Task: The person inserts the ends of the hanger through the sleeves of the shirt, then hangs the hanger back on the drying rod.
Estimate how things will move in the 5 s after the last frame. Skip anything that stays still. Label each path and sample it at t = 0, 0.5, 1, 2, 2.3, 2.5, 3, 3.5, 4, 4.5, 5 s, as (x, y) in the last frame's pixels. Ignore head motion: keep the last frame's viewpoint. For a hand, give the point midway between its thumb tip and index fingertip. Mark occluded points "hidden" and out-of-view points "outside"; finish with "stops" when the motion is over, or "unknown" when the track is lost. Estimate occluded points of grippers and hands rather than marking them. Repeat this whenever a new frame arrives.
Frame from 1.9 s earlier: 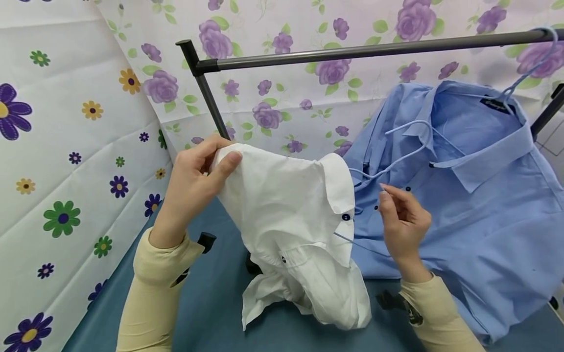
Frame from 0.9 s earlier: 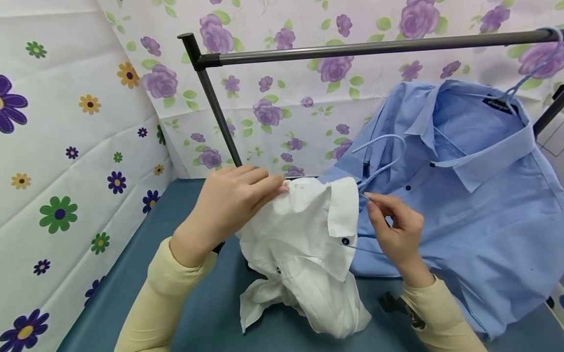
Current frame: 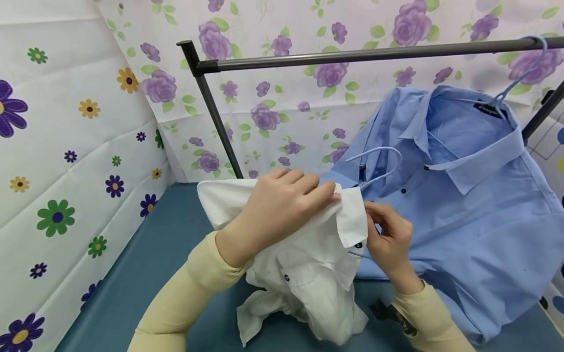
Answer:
white button-up shirt: (300, 252) (303, 247) (302, 254) (293, 263) (291, 262) (289, 259) (287, 257) (286, 257) (286, 256) (291, 252) (291, 257)
light blue wire hanger: (361, 190) (369, 189) (356, 191) (327, 200) (319, 202) (308, 196) (299, 194) (290, 185) (264, 181) (252, 184) (257, 194)
left hand: (325, 191) (271, 178) (277, 213) (298, 203) (281, 204) (271, 199) (264, 198) (255, 192) (236, 188) (224, 194) (227, 207)
right hand: (357, 208) (362, 205) (354, 209) (331, 214) (329, 211) (340, 203) (335, 213) (327, 236) (345, 218) (358, 212) (363, 212)

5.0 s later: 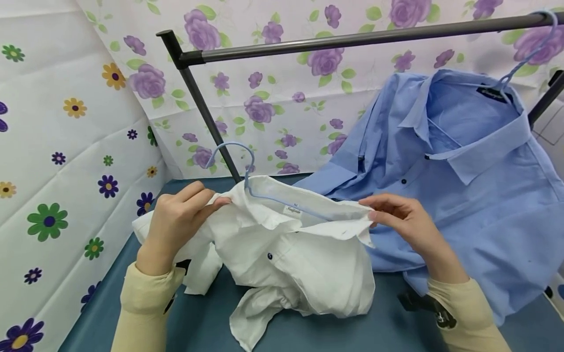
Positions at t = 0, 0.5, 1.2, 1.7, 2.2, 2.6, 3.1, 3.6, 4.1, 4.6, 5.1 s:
white button-up shirt: (286, 256) (285, 261) (291, 265) (295, 267) (293, 265) (293, 265) (292, 263) (293, 261) (297, 258) (299, 257) (301, 261)
light blue wire hanger: (250, 192) (251, 196) (287, 209) (303, 213) (289, 205) (281, 200) (290, 204) (300, 203) (300, 199) (289, 193) (303, 200)
left hand: (219, 207) (222, 209) (252, 220) (268, 223) (256, 215) (249, 212) (258, 217) (267, 215) (268, 211) (258, 208) (269, 213)
right hand: (361, 207) (351, 222) (326, 225) (316, 224) (333, 220) (346, 226) (338, 225) (331, 215) (327, 208) (353, 208) (355, 220)

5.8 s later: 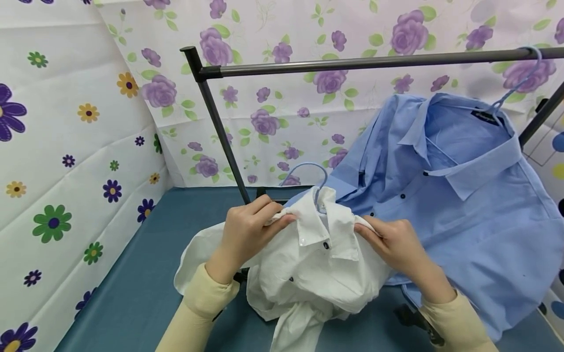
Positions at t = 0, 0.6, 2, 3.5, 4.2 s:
white button-up shirt: (307, 268) (306, 256) (306, 257) (304, 263) (301, 261)
light blue wire hanger: (317, 205) (338, 190) (355, 186) (310, 189) (304, 188)
left hand: (284, 218) (242, 198) (213, 206) (236, 215) (232, 213)
right hand: (355, 231) (373, 218) (388, 219) (374, 214) (375, 219)

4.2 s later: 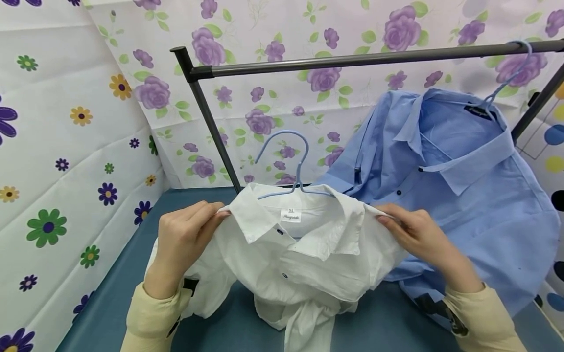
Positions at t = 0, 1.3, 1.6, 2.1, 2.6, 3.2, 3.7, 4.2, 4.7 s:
white button-up shirt: (296, 260) (311, 176) (315, 167) (315, 139) (338, 170) (344, 201) (350, 204) (360, 207) (374, 207)
light blue wire hanger: (298, 187) (373, 21) (386, 5) (399, 11) (412, 17) (385, 84) (384, 85) (402, 94) (422, 97)
left hand: (226, 213) (233, 203) (250, 201) (205, 162) (237, 177) (260, 197) (268, 196) (281, 193) (294, 193)
right hand: (370, 216) (432, 126) (441, 110) (477, 81) (471, 122) (444, 153) (439, 153) (457, 158) (479, 165)

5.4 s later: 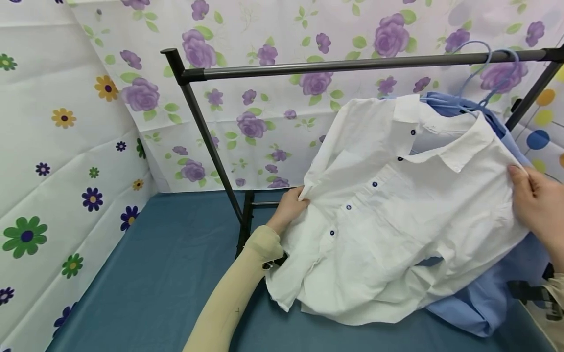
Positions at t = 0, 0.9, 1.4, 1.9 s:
left hand: (307, 194) (310, 198) (298, 165) (300, 157)
right hand: (507, 178) (508, 184) (503, 189) (492, 188)

